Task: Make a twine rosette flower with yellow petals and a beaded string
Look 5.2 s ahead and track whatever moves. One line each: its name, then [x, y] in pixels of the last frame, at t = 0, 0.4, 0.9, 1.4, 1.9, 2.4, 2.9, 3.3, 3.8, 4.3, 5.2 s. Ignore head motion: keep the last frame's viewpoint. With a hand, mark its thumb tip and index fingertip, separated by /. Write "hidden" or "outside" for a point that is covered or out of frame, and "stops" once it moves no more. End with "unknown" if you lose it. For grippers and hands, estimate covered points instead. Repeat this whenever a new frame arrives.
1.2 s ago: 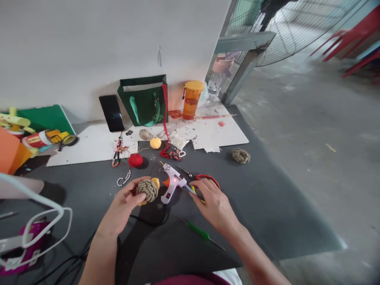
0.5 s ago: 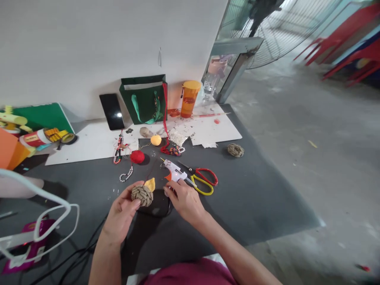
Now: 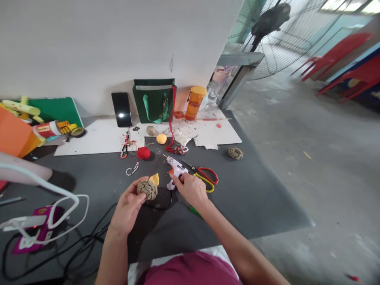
twine rosette with yellow petals: [148, 189] [141, 194] [135, 195] [133, 202] [130, 204] [131, 210] [132, 213] [130, 212] [129, 213] [131, 210] [132, 211]
white hot glue gun: [178, 170] [173, 173] [186, 171] [177, 196] [178, 198] [171, 206] [169, 209] [177, 213] [170, 210] [177, 210] [181, 199]
left hand: [147, 192]/[146, 179] [138, 196]/[139, 182] [133, 199]/[131, 181] [131, 208]/[127, 184] [127, 210]/[123, 188] [127, 218]/[126, 193] [128, 221]/[128, 195] [124, 219]/[125, 194] [124, 218]/[126, 194] [127, 218]/[125, 194] [127, 217]/[129, 192]
right hand: [173, 176]/[180, 185] [171, 178]/[178, 182] [184, 182]/[183, 183] [174, 210]/[169, 205] [172, 213]/[169, 214] [163, 217]/[161, 214] [163, 222]/[162, 220] [174, 225]/[172, 211] [164, 222]/[165, 227] [167, 226]/[166, 218] [169, 210]/[172, 220]

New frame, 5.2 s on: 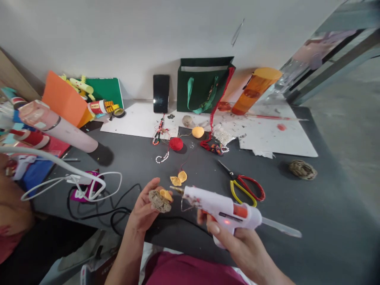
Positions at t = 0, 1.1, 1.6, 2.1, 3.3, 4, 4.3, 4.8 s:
twine rosette with yellow petals: [160, 200] [173, 195] [171, 191] [177, 191] [197, 200] [200, 198] stops
white hot glue gun: [224, 212] [229, 189] [218, 174] stops
left hand: [155, 205]/[158, 180] [173, 201]/[173, 178] [174, 198]/[157, 166] [176, 195]/[154, 167] [175, 193]/[182, 172] [192, 198]/[182, 172] [192, 198]/[183, 172] [194, 194]/[185, 172]
right hand: [204, 218]/[203, 227] [215, 191]/[204, 200] [209, 172]/[206, 177] [212, 185]/[212, 184] [206, 199]/[203, 192] [204, 197]/[200, 191] [206, 197]/[200, 189] [205, 200]/[196, 186]

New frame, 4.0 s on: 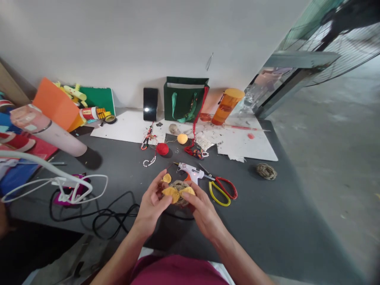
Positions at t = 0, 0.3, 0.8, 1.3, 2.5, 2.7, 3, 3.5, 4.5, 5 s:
left hand: [171, 194]/[165, 172] [171, 195]/[166, 173] [174, 191]/[168, 173] [177, 197]/[171, 174] [176, 194]/[176, 176] [175, 195]/[176, 177] [174, 194]/[176, 179] [173, 195]/[177, 180] [181, 199]/[174, 174] [174, 194]/[172, 175]
right hand: [181, 192]/[179, 188] [183, 192]/[179, 187] [181, 195]/[176, 184] [180, 193]/[176, 189] [182, 195]/[176, 185] [181, 194]/[176, 186] [182, 194]/[176, 186] [186, 192]/[177, 188] [183, 187]/[179, 186] [187, 185]/[184, 186]

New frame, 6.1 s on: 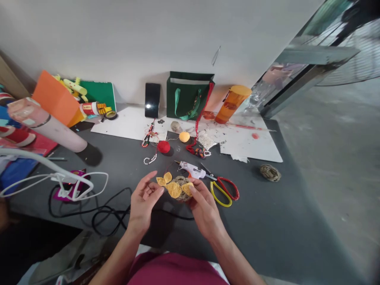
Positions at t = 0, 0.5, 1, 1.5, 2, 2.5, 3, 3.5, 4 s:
twine rosette with yellow petals: [180, 189] [193, 188] [194, 189] [191, 188] [177, 197] [184, 207] [179, 207] [150, 224] [150, 210]
left hand: [162, 186]/[156, 172] [166, 191]/[159, 172] [165, 193]/[152, 171] [121, 236]/[118, 223] [115, 277]/outside [140, 184]/[141, 181] [121, 228]/[115, 240] [115, 244]/[133, 250] [148, 212]/[150, 203]
right hand: [191, 186]/[188, 182] [203, 184]/[200, 180] [206, 186]/[202, 182] [202, 185]/[199, 182] [187, 197]/[188, 187] [195, 203]/[193, 192] [189, 207]/[188, 192] [162, 235]/[154, 235] [162, 234]/[149, 233]

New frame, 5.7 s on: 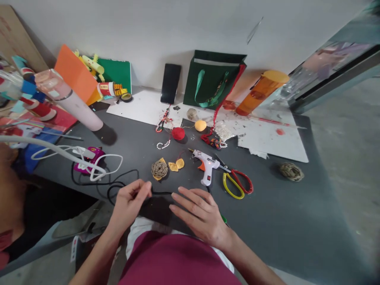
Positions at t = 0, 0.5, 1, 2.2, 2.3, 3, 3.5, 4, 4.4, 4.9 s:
twine rosette with yellow petals: [159, 169] [159, 169] [159, 169] [160, 170] [158, 168] [169, 184] [174, 185] [171, 182] [165, 177] [165, 181]
white hot glue gun: [207, 164] [207, 164] [207, 164] [207, 164] [207, 164] [207, 164] [208, 162] [210, 161] [223, 170] [211, 182]
left hand: [151, 184]/[149, 199] [168, 195]/[163, 206] [161, 204]/[163, 208] [159, 172]/[155, 170] [158, 171]/[154, 167] [168, 193]/[168, 169] [172, 189]/[168, 166] [168, 188]/[164, 171] [164, 182]/[155, 158] [163, 187]/[155, 159]
right hand: [184, 213]/[171, 210] [178, 214]/[165, 213] [179, 216]/[170, 217] [164, 161]/[163, 162] [164, 161]/[162, 162] [177, 172]/[172, 166] [204, 172]/[212, 178] [206, 170]/[210, 174] [210, 182]/[207, 176] [199, 194]/[195, 198]

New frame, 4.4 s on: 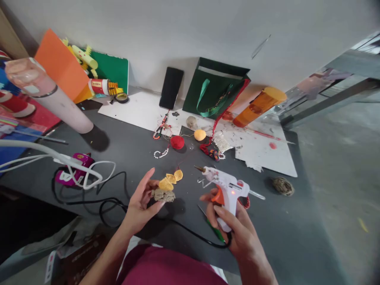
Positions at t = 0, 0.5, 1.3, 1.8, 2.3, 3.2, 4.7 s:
twine rosette with yellow petals: [164, 193] [164, 199] [162, 202] [162, 202] [160, 200] [139, 205] [183, 214]
white hot glue gun: [227, 189] [216, 204] [207, 207] [208, 209] [187, 186] [159, 155] [212, 171]
left hand: [162, 200]/[153, 170] [161, 205]/[153, 172] [158, 208]/[149, 176] [157, 208]/[149, 177] [157, 207]/[145, 175] [138, 211]/[109, 179] [175, 219]/[160, 181]
right hand: [216, 204]/[210, 195] [205, 219]/[198, 221] [199, 219]/[198, 222] [202, 219]/[200, 225] unknown

